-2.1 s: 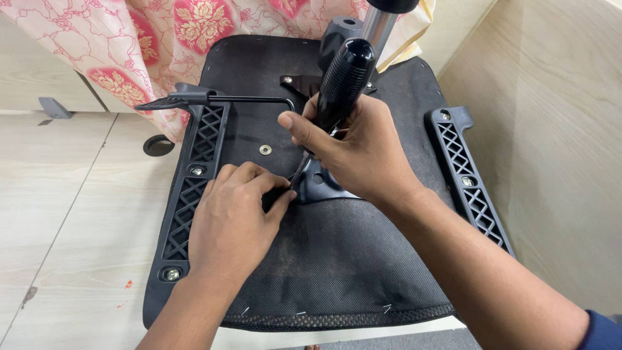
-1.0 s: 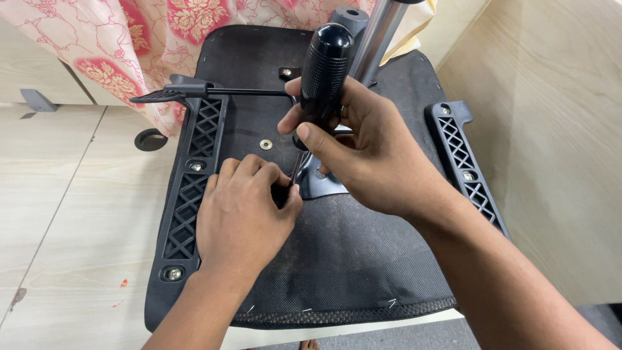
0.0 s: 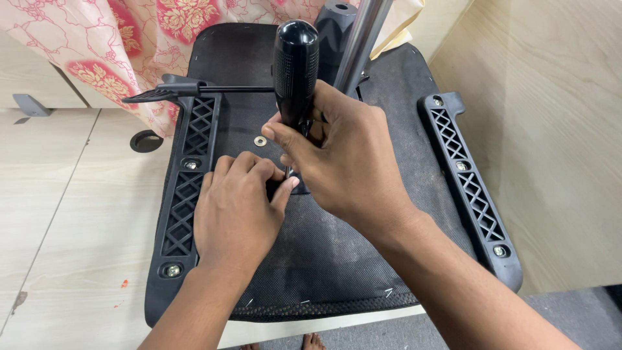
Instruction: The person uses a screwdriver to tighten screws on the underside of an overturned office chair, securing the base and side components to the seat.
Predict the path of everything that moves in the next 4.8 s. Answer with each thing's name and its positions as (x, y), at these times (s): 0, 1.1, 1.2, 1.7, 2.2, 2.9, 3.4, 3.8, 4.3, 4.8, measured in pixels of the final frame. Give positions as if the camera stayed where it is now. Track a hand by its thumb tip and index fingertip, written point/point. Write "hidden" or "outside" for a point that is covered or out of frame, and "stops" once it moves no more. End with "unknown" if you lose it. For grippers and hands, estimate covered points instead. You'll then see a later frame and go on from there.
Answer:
black-handled screwdriver: (294, 93) (314, 82) (309, 82) (273, 86) (283, 81) (285, 99) (313, 89) (307, 81) (311, 77) (309, 86)
left hand: (295, 186)/(275, 181) (298, 178)/(280, 179) (298, 177)/(278, 178) (290, 176)/(273, 174) (290, 184)/(276, 180) (287, 191)/(276, 171) (294, 183)/(281, 177) (296, 176)/(285, 171) stops
right hand: (271, 130)/(282, 129) (281, 105)/(292, 95) (274, 110)/(283, 97) (266, 129)/(255, 103) (274, 127)/(262, 115) (274, 136)/(271, 127) (278, 124)/(292, 119) (294, 128)/(292, 106) (293, 131)/(293, 105) (300, 138)/(305, 117)

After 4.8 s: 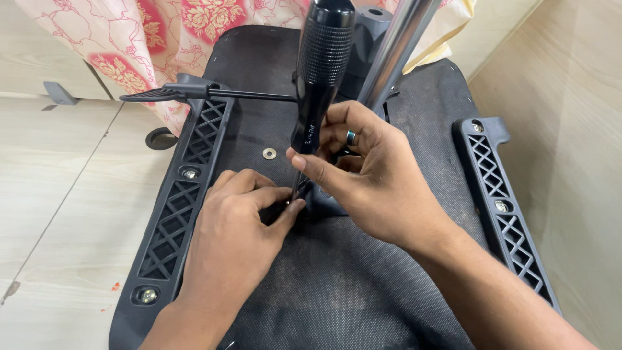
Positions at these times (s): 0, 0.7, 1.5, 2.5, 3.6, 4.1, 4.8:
black-handled screwdriver: (314, 99) (326, 98) (316, 95) (321, 98) (322, 105) (343, 115) (336, 106)
right hand: (298, 160)/(307, 135) (305, 154)/(299, 122) (292, 157)/(302, 134) (307, 158)/(307, 129) (304, 171)/(298, 170) (305, 176)/(296, 167) (299, 175)/(294, 167)

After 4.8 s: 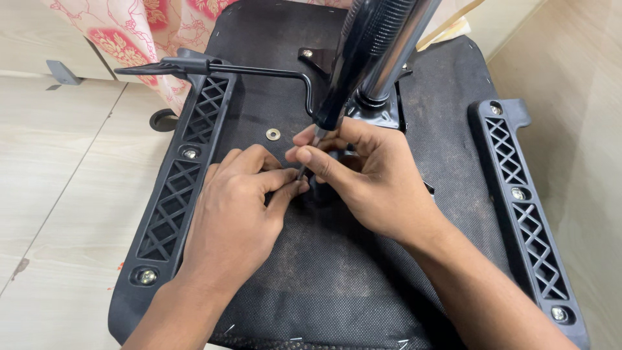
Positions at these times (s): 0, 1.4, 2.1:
small silver screw: (300, 180) (299, 194) (299, 194)
left hand: (297, 186)/(300, 180) (297, 177)/(305, 166) (286, 171)/(295, 185)
right hand: (303, 155)/(298, 147) (320, 129)/(311, 121) (320, 127)/(311, 122)

